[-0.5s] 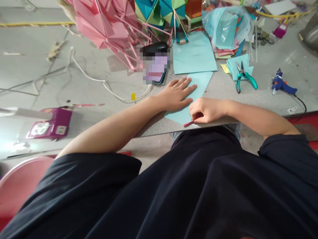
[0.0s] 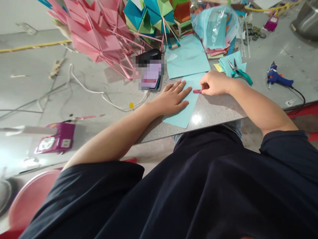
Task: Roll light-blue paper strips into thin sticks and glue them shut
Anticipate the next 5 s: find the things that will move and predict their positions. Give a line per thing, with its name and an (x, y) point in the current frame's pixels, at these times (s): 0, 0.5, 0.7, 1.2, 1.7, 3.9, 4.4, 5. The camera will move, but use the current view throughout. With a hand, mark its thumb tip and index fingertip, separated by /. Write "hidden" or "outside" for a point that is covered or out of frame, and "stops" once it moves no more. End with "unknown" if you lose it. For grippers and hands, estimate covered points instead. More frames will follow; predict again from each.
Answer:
light-blue paper sheet: (187, 100) (187, 102) (186, 101) (185, 103) (181, 105) hidden hidden (204, 102)
small pink paper cutter: (198, 92) (202, 85) (207, 77) (215, 73) (218, 76) stops
left hand: (188, 101)/(191, 87) (188, 106)/(191, 90) (188, 106)/(191, 90) (185, 107)/(190, 93) (183, 94)/(185, 76) (160, 59)/(177, 71) (153, 81)/(184, 64) (185, 103)/(183, 103)
right hand: (201, 93)/(203, 94) (203, 88)/(208, 88) (205, 79)/(212, 82) (211, 76)/(215, 74) (197, 94)/(196, 81) unknown

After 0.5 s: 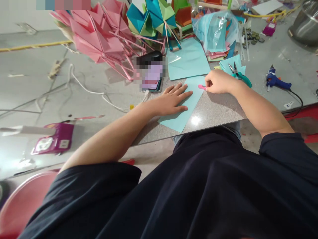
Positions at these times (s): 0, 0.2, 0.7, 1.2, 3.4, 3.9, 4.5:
light-blue paper sheet: (187, 104) (186, 102) (186, 104) (182, 107) hidden hidden (204, 103)
small pink paper cutter: (203, 87) (208, 79) (215, 75) (218, 78) stops
left hand: (188, 107)/(191, 92) (188, 107)/(191, 92) (185, 108)/(191, 94) (184, 95)/(186, 78) (161, 61)/(177, 72) (155, 82)/(185, 66) (185, 104)/(183, 104)
right hand: (203, 90)/(208, 90) (205, 80)/(212, 84) (211, 77)/(215, 76) (197, 95)/(196, 83) unknown

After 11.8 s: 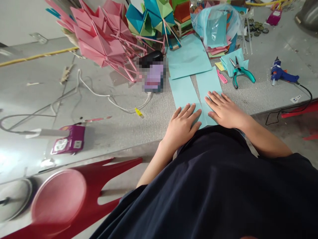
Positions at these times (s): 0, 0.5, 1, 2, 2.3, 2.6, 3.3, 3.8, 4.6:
light-blue paper sheet: (200, 104) (197, 103) (185, 100) (190, 106) (191, 102) stops
light-blue paper strip: hidden hidden (215, 95) (206, 77) (203, 80) (203, 80) (201, 69) (195, 58) (197, 57)
left hand: (198, 121)/(200, 111) (197, 122)/(199, 111) (196, 123)/(198, 111) (194, 86)/(199, 82) (197, 85)/(196, 78) (198, 85)/(194, 76) (196, 82)/(194, 76) (192, 81)/(192, 77) (192, 84)/(193, 79)
right hand: (207, 113)/(203, 98) (209, 113)/(204, 98) (212, 130)/(206, 108) (212, 100)/(200, 98) (215, 100)/(202, 101) (216, 102)/(203, 101) (213, 93)/(199, 85) (201, 78)/(194, 69) (205, 74)/(194, 71)

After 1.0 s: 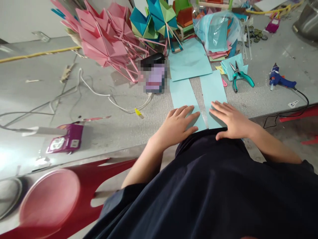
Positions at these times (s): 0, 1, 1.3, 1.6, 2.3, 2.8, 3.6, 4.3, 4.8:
light-blue paper sheet: (185, 101) (189, 107) (190, 104) stops
light-blue paper strip: (215, 97) (206, 79) (203, 82) (203, 82) (202, 71) (196, 60) (198, 59) (197, 56) (196, 55)
left hand: (195, 124)/(198, 112) (195, 88)/(200, 83) (197, 87)/(196, 79) (198, 87)/(195, 77) (197, 83)/(195, 78) (192, 83)/(192, 78) (192, 85)/(193, 80) (192, 87)/(192, 84) (191, 87)/(190, 81)
right hand: (211, 131)/(206, 109) (212, 101)/(200, 99) (214, 102)/(202, 102) (216, 104)/(203, 103) (213, 95)/(199, 87) (201, 80)/(195, 71) (205, 76)/(195, 73) (203, 70)/(201, 74) (203, 69)/(201, 73)

